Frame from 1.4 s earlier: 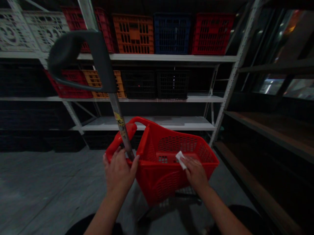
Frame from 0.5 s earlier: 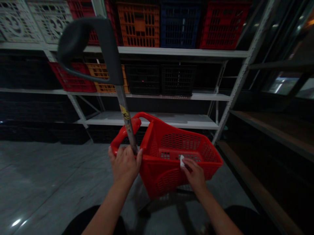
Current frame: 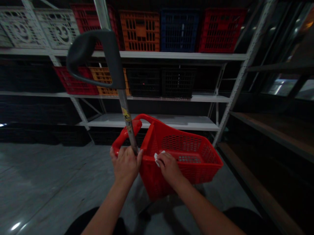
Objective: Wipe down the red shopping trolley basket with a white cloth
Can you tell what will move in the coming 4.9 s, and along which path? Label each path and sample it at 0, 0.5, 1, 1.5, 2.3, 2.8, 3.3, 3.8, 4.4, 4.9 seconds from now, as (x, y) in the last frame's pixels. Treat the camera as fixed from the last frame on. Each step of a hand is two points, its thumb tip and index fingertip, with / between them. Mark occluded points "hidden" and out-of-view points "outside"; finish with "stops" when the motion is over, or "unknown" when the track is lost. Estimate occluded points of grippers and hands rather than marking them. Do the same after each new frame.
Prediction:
red shopping trolley: (170, 161) (169, 159) (168, 156) (168, 154) (166, 154) (167, 154) (167, 154) (165, 154) (164, 150) (163, 149)
white cloth: (158, 158) (149, 154) (148, 151) (185, 159) (189, 161) (193, 160) (141, 146) (200, 163) (187, 160) (184, 164)
left hand: (141, 152)/(136, 151) (140, 147)/(134, 147) (139, 143)/(134, 143) (137, 141)/(133, 141) (136, 140)/(131, 139) (134, 140)/(130, 137) (134, 140)/(129, 140) (133, 139)/(129, 138) (167, 153)/(166, 153) (161, 151)/(157, 151)
right hand: (160, 160)/(157, 162) (152, 155)/(150, 158) (152, 151)/(150, 153) (187, 159)/(183, 160) (193, 162)/(190, 161) (194, 164)/(189, 160) (143, 149)/(140, 150) (203, 165)/(198, 162) (191, 163)/(186, 161) (187, 169)/(183, 166)

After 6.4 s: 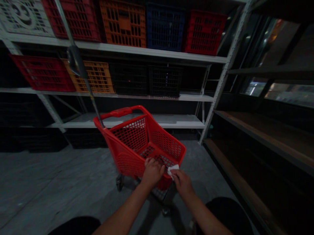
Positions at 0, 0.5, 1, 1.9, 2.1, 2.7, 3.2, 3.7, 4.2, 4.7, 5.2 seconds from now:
red shopping trolley: (145, 149) (143, 152) (144, 154) (142, 157) (141, 158) (141, 159) (141, 158) (141, 156) (141, 157) (139, 157) (133, 158)
white cloth: (173, 170) (174, 167) (183, 157) (175, 166) (173, 168) (173, 174) (168, 173) (164, 158) (163, 151) (159, 152) (151, 152)
left hand: (163, 166)/(163, 170) (156, 172)/(155, 177) (151, 178)/(150, 183) (164, 175)/(160, 180) (169, 180)/(162, 188) (165, 181)/(159, 189) (163, 183)/(156, 190) (159, 183)/(152, 190) (156, 190)/(147, 194) (148, 190)/(141, 194) (148, 178)/(143, 177)
right hand: (174, 175)/(170, 174) (174, 172)/(170, 171) (184, 163)/(181, 162) (176, 169)/(175, 170) (174, 174)/(172, 171) (173, 174)/(174, 175) (170, 177)/(167, 173) (166, 159)/(164, 162) (165, 151)/(164, 153) (162, 154)/(160, 155) (153, 155)/(152, 157)

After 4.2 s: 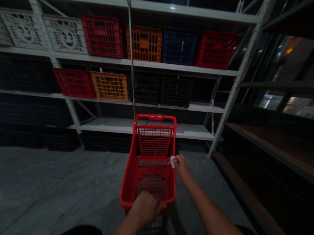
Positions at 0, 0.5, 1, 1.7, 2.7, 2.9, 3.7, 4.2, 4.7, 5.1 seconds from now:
red shopping trolley: (151, 165) (149, 165) (144, 166) (146, 165) (153, 164) (153, 164) (152, 161) (150, 162) (148, 163) (148, 164)
white cloth: (173, 161) (169, 162) (161, 161) (155, 177) (167, 160) (173, 155) (173, 154) (181, 153) (188, 154) (190, 159)
left hand: (165, 203)/(155, 206) (157, 202)/(149, 206) (157, 189)/(152, 187) (151, 191)/(152, 191) (140, 186)/(139, 188) (138, 186)/(136, 189) (158, 165)/(150, 167) (153, 166)/(146, 168) (149, 167)/(143, 171) (157, 160)/(154, 162)
right hand: (175, 161)/(173, 163) (172, 164)/(169, 166) (163, 165)/(162, 166) (160, 176)/(154, 174) (171, 161)/(167, 159) (176, 157)/(172, 155) (179, 156)/(174, 154) (187, 154)/(181, 152) (194, 158)/(189, 155) (191, 165)/(189, 162)

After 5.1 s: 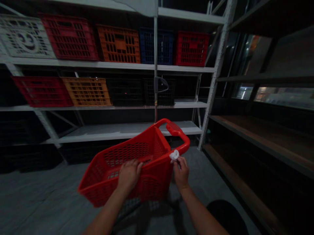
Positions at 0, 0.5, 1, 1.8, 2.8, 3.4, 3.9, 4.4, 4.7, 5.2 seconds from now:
red shopping trolley: (135, 167) (136, 164) (133, 166) (132, 167) (131, 167) (138, 162) (137, 161) (136, 161) (134, 159) (133, 159)
white cloth: (175, 155) (185, 146) (185, 138) (178, 138) (187, 143) (175, 153) (174, 134) (164, 149) (161, 152) (166, 130)
left hand: (143, 162)/(141, 164) (167, 153)/(162, 158) (170, 156)/(163, 159) (168, 159)/(160, 162) (165, 160)/(158, 163) (147, 168)/(143, 168) (146, 159)/(143, 154) (174, 165)/(175, 154) (169, 167)/(170, 156) (165, 169)/(167, 159)
right hand: (176, 160)/(174, 158) (185, 151)/(186, 147) (187, 137)/(185, 136) (180, 132)/(180, 133) (191, 146)/(189, 143) (178, 154)/(171, 150) (177, 136)/(174, 136) (165, 149)/(163, 150) (163, 154)/(161, 155) (167, 129)/(166, 129)

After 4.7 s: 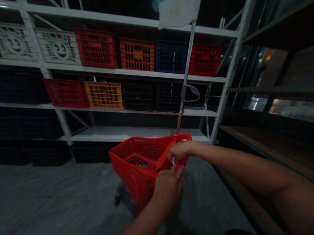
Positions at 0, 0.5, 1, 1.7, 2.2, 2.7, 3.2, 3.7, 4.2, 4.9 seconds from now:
white cloth: (173, 161) (177, 138) (181, 151) (176, 144) (168, 152) (184, 145) (183, 151) (188, 146) (171, 169) (181, 148)
left hand: (182, 178)/(183, 167) (178, 181)/(180, 169) (177, 180)/(180, 169) (177, 181)/(180, 169) (172, 182)/(176, 170) (171, 183)/(174, 171) (172, 181)/(172, 168) (168, 179)/(170, 169) (164, 180)/(166, 171) (139, 180)/(141, 170)
right hand: (175, 163)/(173, 165) (178, 137)/(177, 137) (183, 161)/(176, 154) (177, 143)/(174, 146) (171, 149)/(171, 152) (187, 149)/(181, 145) (186, 161)/(185, 152) (189, 151)/(190, 144) (171, 184)/(167, 176) (185, 148)/(181, 148)

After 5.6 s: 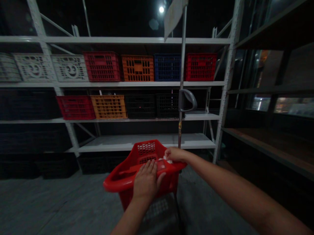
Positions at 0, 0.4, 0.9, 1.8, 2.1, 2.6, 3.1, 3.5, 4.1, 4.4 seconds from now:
red shopping trolley: (148, 170) (150, 171) (152, 171) (151, 171) (151, 171) (152, 170) (153, 169) (156, 170) (158, 170) (159, 170)
white cloth: (167, 159) (163, 159) (191, 161) (178, 165) (175, 159) (168, 162) (180, 162) (180, 163) (181, 164) (185, 172)
left hand: (163, 173)/(157, 163) (164, 175)/(159, 163) (164, 175)/(158, 163) (163, 176)/(159, 163) (163, 177)/(158, 164) (162, 177)/(158, 165) (154, 179)/(153, 164) (165, 180)/(166, 168) (180, 176)/(178, 173) (177, 176)/(176, 175)
right hand: (168, 159)/(165, 161) (169, 159)/(165, 162) (191, 165)/(186, 162) (179, 171)/(172, 168) (176, 155)/(174, 156) (169, 162)/(170, 168) (185, 157)/(185, 160) (186, 163)/(179, 163) (188, 167)/(183, 164) (188, 187)/(185, 176)

